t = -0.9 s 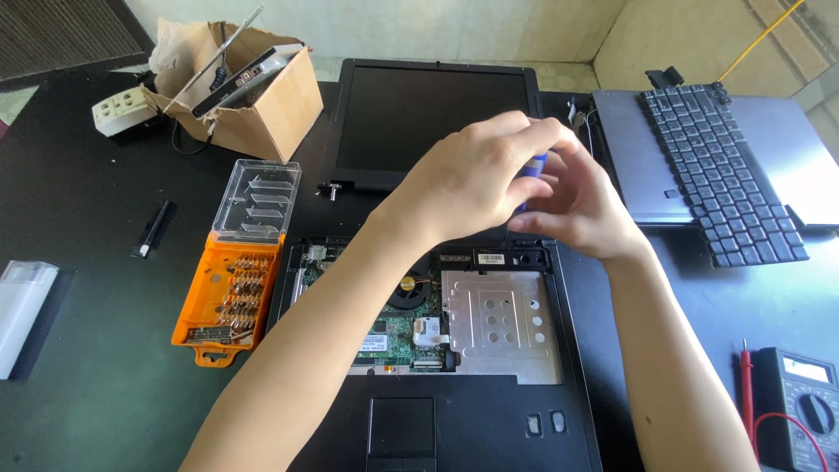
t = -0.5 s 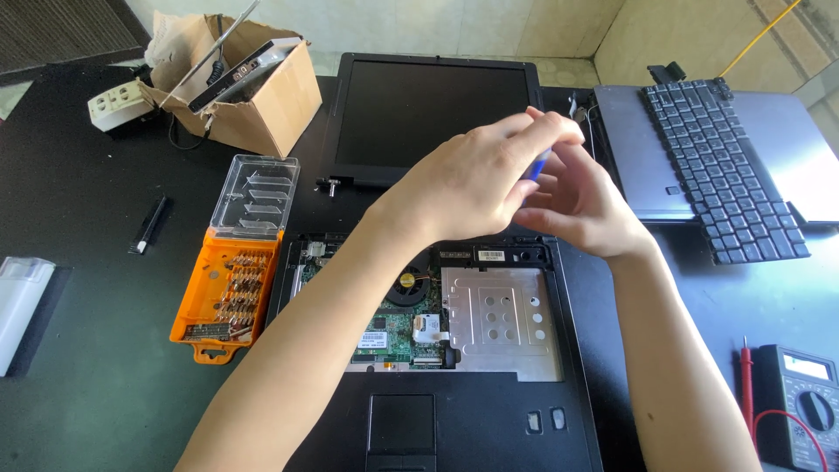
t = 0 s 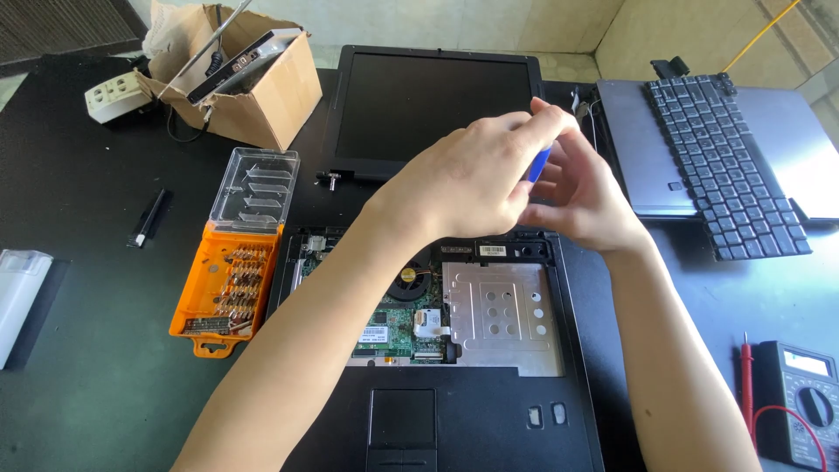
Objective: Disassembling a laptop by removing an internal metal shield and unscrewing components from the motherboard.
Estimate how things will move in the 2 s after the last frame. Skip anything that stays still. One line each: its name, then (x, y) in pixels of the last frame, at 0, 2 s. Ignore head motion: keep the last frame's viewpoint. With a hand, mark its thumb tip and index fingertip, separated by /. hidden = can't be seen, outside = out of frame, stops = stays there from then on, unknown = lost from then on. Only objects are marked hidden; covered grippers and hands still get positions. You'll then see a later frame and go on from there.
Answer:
right hand: (513, 212)/(528, 109) (247, 199)/(248, 192)

